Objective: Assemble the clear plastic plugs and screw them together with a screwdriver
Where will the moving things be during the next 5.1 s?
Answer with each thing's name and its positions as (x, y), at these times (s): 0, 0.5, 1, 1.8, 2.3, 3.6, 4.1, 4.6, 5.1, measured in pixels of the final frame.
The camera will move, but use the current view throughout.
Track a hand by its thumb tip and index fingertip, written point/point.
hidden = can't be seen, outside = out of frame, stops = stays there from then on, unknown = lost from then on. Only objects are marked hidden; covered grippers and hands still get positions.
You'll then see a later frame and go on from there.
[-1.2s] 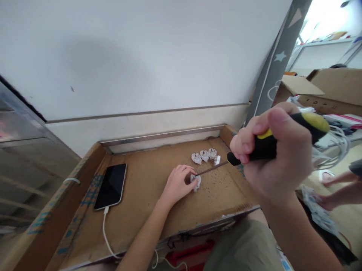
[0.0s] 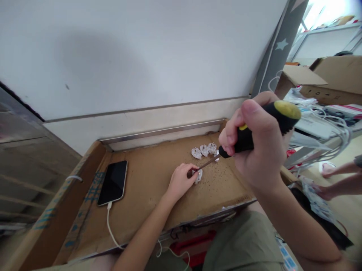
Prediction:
black and yellow screwdriver: (239, 142) (238, 135) (234, 135) (227, 120) (227, 118) (210, 127) (206, 124) (204, 127) (208, 125)
left hand: (197, 173)/(199, 171) (197, 173)/(199, 171) (197, 174)/(198, 171) (198, 173)/(198, 172) (199, 172)/(197, 172) (201, 177)/(201, 167) stops
right hand: (247, 102)/(247, 126) (246, 94)/(248, 118) (244, 88)/(238, 113) (247, 81)/(236, 91) (244, 71)/(240, 80) (207, 121)/(204, 100) (204, 120)/(197, 101) (190, 119)/(195, 104) (202, 120)/(206, 103)

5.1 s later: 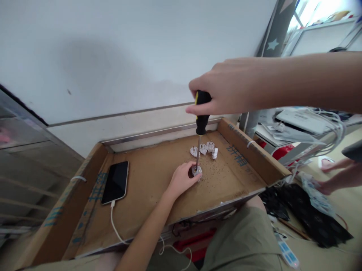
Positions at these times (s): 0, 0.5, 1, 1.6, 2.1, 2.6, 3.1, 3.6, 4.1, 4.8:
right hand: (196, 120)/(199, 104) (197, 122)/(190, 107) (196, 121)/(182, 107) (187, 118)/(193, 104) (194, 113)/(198, 103) (198, 120)/(191, 104) (194, 124)/(181, 107) (195, 120)/(195, 103) (205, 122)/(199, 101) (192, 118)/(195, 95)

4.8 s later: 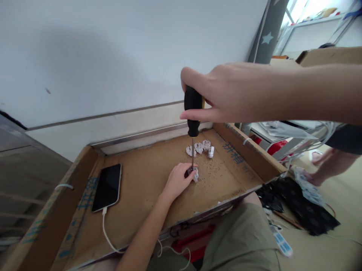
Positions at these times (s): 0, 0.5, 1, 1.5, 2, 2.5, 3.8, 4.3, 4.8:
clear plastic plug: (195, 175) (196, 173) (196, 174) (196, 174) (196, 173) (196, 172) (195, 168) stops
right hand: (185, 117)/(187, 91) (206, 122)/(186, 108) (203, 122)/(191, 104) (199, 115)/(195, 107) (190, 116)/(198, 100) unknown

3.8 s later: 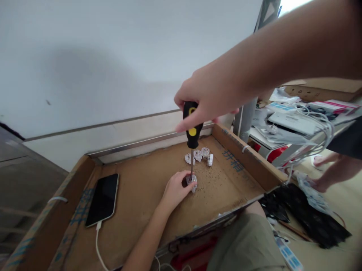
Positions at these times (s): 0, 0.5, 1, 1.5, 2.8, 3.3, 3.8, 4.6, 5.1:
black and yellow screwdriver: (193, 137) (184, 138) (193, 133) (196, 142) (247, 130) (240, 143) (257, 156) (242, 162) (212, 137)
clear plastic plug: (192, 182) (192, 183) (193, 181) (193, 181) (174, 170) (165, 160) stops
clear plastic plug: (189, 159) (189, 159) (189, 159) (189, 159) (189, 159) (189, 159) (194, 184) stops
left hand: (195, 183)/(194, 176) (195, 184)/(194, 175) (197, 187)/(195, 175) (198, 187)/(195, 176) (177, 170)/(175, 163) (188, 157)/(186, 149) (198, 190)/(195, 176) (198, 190)/(195, 178) (198, 189)/(196, 179)
right hand: (179, 134)/(196, 117) (166, 136)/(169, 111) (191, 131)/(185, 110) (186, 139)/(194, 119) (242, 134)/(241, 130) (224, 146)/(229, 139) (262, 127)/(257, 144) (255, 124)/(240, 144) (202, 110)/(215, 109)

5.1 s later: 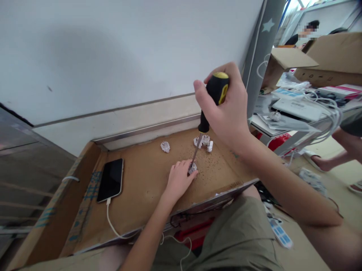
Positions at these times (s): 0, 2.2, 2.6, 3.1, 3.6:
black and yellow screwdriver: (206, 116) hidden hidden (193, 114) (194, 109)
left hand: (196, 171)/(194, 163) (152, 159)/(144, 148) (196, 166)/(196, 163) (198, 170)/(195, 163) (194, 165)/(193, 163)

